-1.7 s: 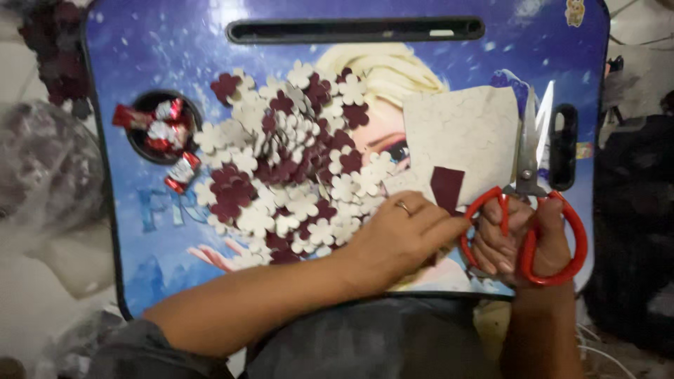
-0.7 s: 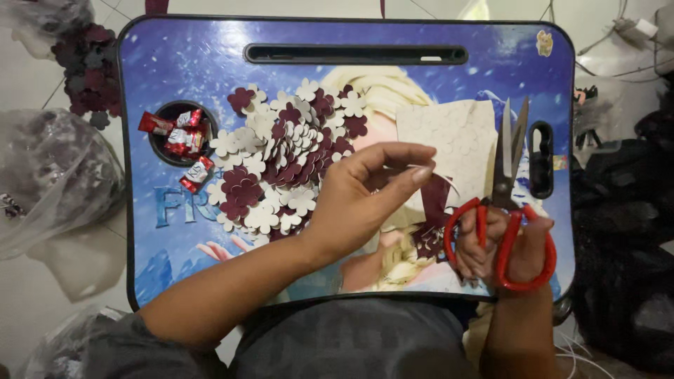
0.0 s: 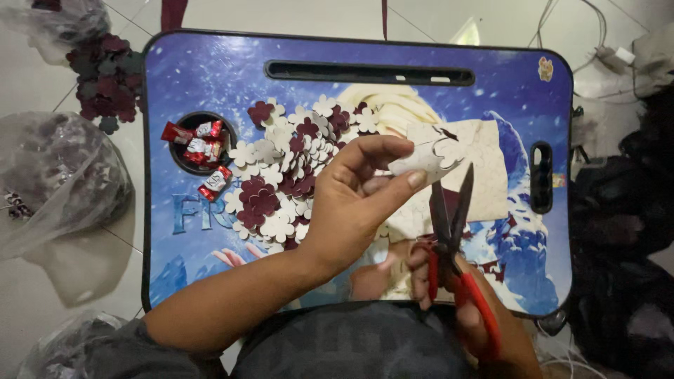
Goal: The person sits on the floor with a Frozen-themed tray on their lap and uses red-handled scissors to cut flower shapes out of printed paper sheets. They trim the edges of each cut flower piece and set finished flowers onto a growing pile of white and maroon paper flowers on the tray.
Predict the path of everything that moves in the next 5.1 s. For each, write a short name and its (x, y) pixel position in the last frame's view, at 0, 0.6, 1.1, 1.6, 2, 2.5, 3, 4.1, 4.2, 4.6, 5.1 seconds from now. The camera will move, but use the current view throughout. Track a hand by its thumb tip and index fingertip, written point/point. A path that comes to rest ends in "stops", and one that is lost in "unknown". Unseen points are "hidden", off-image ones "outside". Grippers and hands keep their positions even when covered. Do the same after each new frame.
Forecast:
red-handled scissors: (449, 248) (464, 272) (460, 268) (457, 266) (457, 267) (461, 273) (454, 272) (453, 270) (452, 269) (450, 265) (453, 269)
small white flower-printed paper piece: (428, 155) (451, 228) (445, 230) (440, 228) (441, 229) (441, 238) (435, 236) (447, 229) (444, 228) (443, 232) (452, 235)
left hand: (412, 180)/(406, 149) (446, 240)/(441, 216) (442, 243)/(436, 220) (440, 243)/(434, 211) (444, 241)/(434, 198) (444, 254)/(434, 191) (431, 245)/(424, 173) (436, 236)/(436, 210) (432, 233)/(433, 211) (433, 233)/(428, 222) (443, 242)/(429, 234)
right hand: (474, 310)/(420, 258) (475, 337)/(429, 276) (473, 335)/(421, 281) (472, 333)/(426, 296) (474, 332)/(424, 293) (485, 339)/(429, 298) (480, 335)/(436, 313) (485, 341)/(416, 272) (482, 341)/(414, 270) (479, 327)/(414, 268) (471, 326)/(416, 266)

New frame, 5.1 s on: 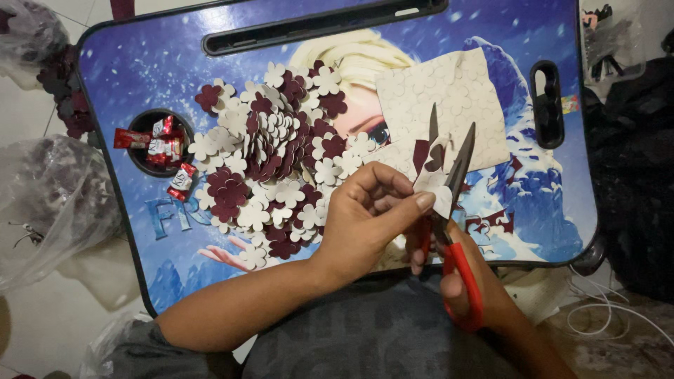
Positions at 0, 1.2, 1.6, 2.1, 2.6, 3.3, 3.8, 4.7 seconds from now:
small white flower-printed paper piece: (433, 189) (437, 202) (429, 197) (421, 193) (411, 186) (418, 185) (416, 182) (420, 178)
left hand: (423, 199)/(409, 192) (430, 204)/(418, 171) (422, 200)/(415, 156) (414, 191)/(407, 146) (408, 171)/(395, 128) (425, 198)/(413, 154) (420, 198)/(409, 142) (418, 190)/(404, 132)
right hand: (457, 284)/(411, 225) (470, 296)/(416, 215) (477, 290)/(419, 246) (485, 290)/(430, 256) (444, 278)/(442, 263) (460, 286)/(414, 225) (474, 285)/(426, 252) (474, 288)/(422, 247)

